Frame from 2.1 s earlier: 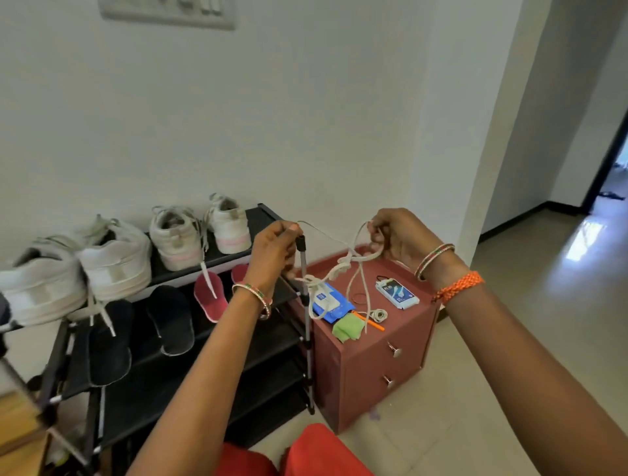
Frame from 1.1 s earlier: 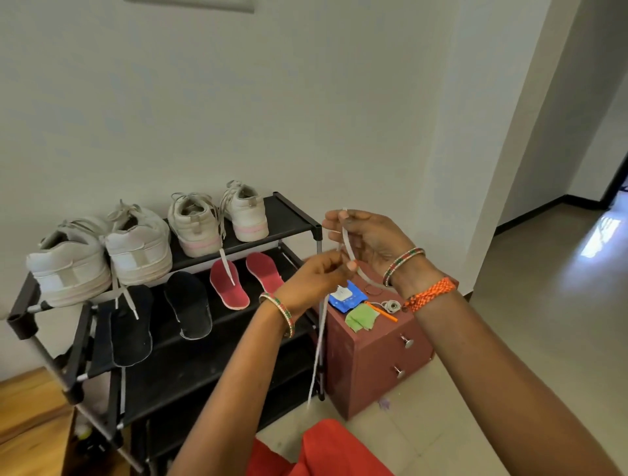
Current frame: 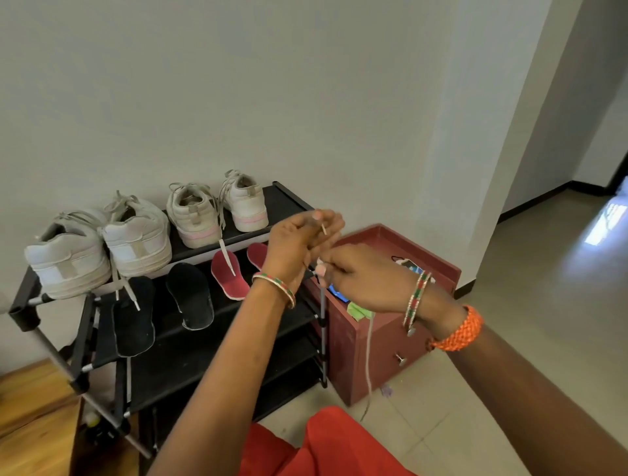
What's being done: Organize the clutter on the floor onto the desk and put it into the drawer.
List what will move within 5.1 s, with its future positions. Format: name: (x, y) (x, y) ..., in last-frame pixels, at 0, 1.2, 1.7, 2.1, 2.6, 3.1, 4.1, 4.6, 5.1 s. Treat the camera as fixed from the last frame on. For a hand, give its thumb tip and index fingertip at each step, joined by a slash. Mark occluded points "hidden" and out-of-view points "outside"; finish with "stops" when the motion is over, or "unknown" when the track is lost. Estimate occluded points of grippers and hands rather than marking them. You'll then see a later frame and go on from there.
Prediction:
white shoelace: (322, 263) (337, 246) (332, 239) (344, 246) (346, 245) (353, 258) (331, 247) (334, 267) (336, 273)
left hand: (322, 217)/(334, 217) (334, 222)/(351, 227) (322, 222)/(348, 232) (334, 229)/(359, 244) (333, 224)/(356, 250) (337, 237)/(367, 260) (320, 226)/(351, 244) (324, 251)/(349, 256) (320, 252)/(337, 280)
right hand: (321, 262)/(328, 285) (332, 279)/(341, 299) (334, 286)/(341, 307) (362, 211)/(360, 230) (359, 199)/(358, 223) (355, 205)/(362, 230) (339, 311)/(345, 329) (353, 252)/(342, 255) (346, 271)/(337, 259)

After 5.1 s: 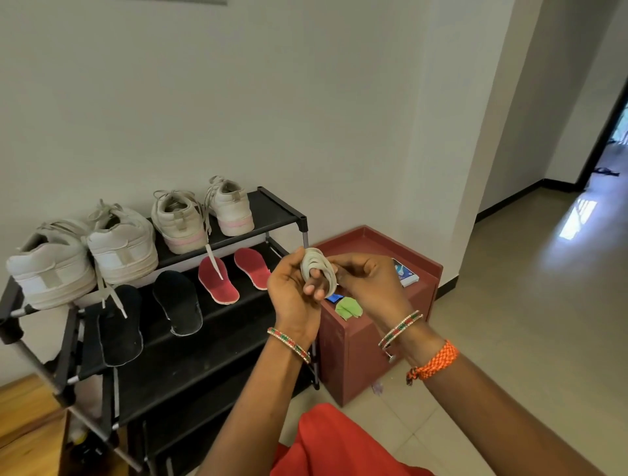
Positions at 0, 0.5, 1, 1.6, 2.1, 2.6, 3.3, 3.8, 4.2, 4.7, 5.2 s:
white shoelace: (319, 269) (347, 297) (400, 289) (383, 280) stops
red-brown top drawer: (371, 339) (371, 339) (371, 339) (371, 339) (371, 339) (391, 338) (413, 331) (411, 337) (420, 347) (434, 370) (434, 372)
left hand: (303, 250)/(320, 274) (341, 280)/(362, 301) (334, 293)/(346, 298) (347, 300)/(350, 286) (348, 300)/(349, 286) (348, 301)/(350, 286) (389, 332)/(387, 334) (392, 361)/(392, 373) (407, 382)/(410, 380) (398, 372)/(401, 369) (371, 337)/(379, 334)
right hand: (329, 266)/(320, 255) (351, 297)/(347, 309) (406, 289)/(406, 295) (391, 280)/(390, 282) (394, 274)/(394, 275) (392, 326)/(396, 327) (394, 333)/(398, 333) (394, 363)/(403, 366) (420, 387)/(431, 391) (448, 414)/(452, 412) (434, 389)/(439, 381)

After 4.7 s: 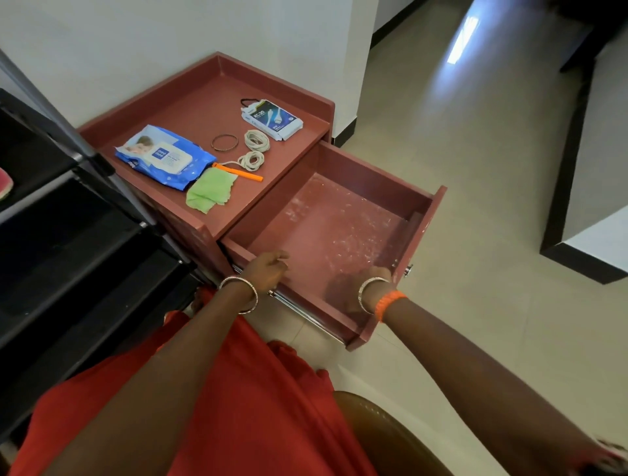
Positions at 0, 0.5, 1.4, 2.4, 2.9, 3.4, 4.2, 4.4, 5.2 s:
white shoelace: (257, 140) (257, 140) (259, 147) (380, 217) (379, 225) stops
small coiled white shoelace: (251, 160) (251, 160) (258, 161) (357, 213) stops
blue and white cable box: (272, 119) (272, 119) (272, 119) (272, 119) (272, 119) (272, 119) (297, 126) (328, 215) (329, 294)
left hand: (286, 265)/(291, 258) (240, 232)/(250, 224) (252, 160)/(247, 155) (350, 213)/(350, 212) (361, 210)/(364, 198) (297, 148)/(305, 143) (248, 141)/(251, 131) (288, 195)/(288, 181) (266, 230)/(284, 226)
right hand: (349, 296)/(353, 288) (332, 271)/(338, 257) (256, 136)/(246, 135) (380, 209)/(383, 208) (377, 216)/(378, 213) (337, 163)/(336, 162) (294, 147)/(317, 118) (327, 235)/(351, 194) (328, 276)/(333, 259)

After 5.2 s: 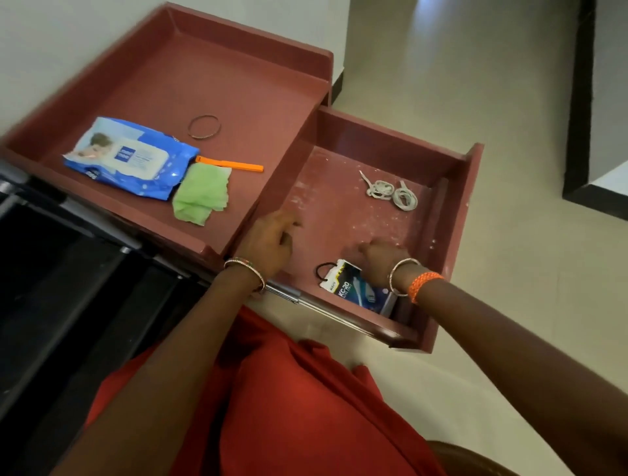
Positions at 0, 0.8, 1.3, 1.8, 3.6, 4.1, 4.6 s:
orange plastic stick: (231, 164) (254, 159) (386, 209) (383, 221) (364, 221) stops
thin metal bangle: (204, 127) (206, 129) (362, 217) (366, 249) (349, 251) stops
small translucent purple clip: hidden hidden hidden hidden hidden (270, 274) (278, 292)
left hand: (281, 234)/(302, 225) (196, 133)/(201, 136) (350, 231)/(344, 234) (353, 257)/(358, 257) (220, 338)/(207, 304) (245, 322)/(230, 288) (240, 323)/(225, 291)
right hand: (359, 273)/(360, 250) (274, 159)/(279, 156) (411, 207)/(411, 205) (405, 219)/(402, 212) (275, 320)/(282, 294) unknown

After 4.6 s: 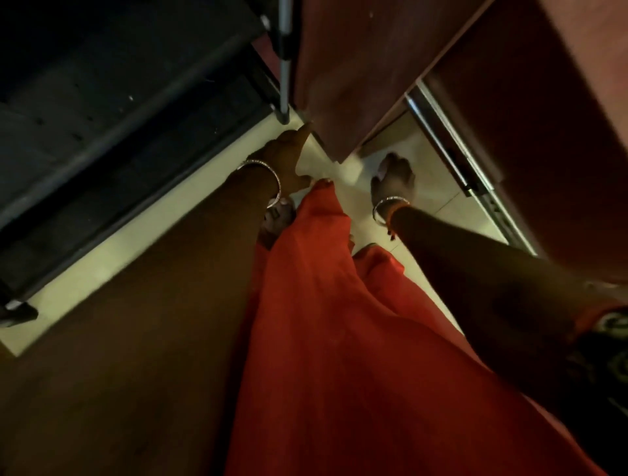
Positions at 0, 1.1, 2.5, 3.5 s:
red-brown top drawer: (545, 128) (545, 128) outside outside
small translucent purple clip: (394, 163) outside outside hidden
left hand: (312, 180)/(309, 117) outside unknown
right hand: (382, 173)/(396, 152) outside outside unknown

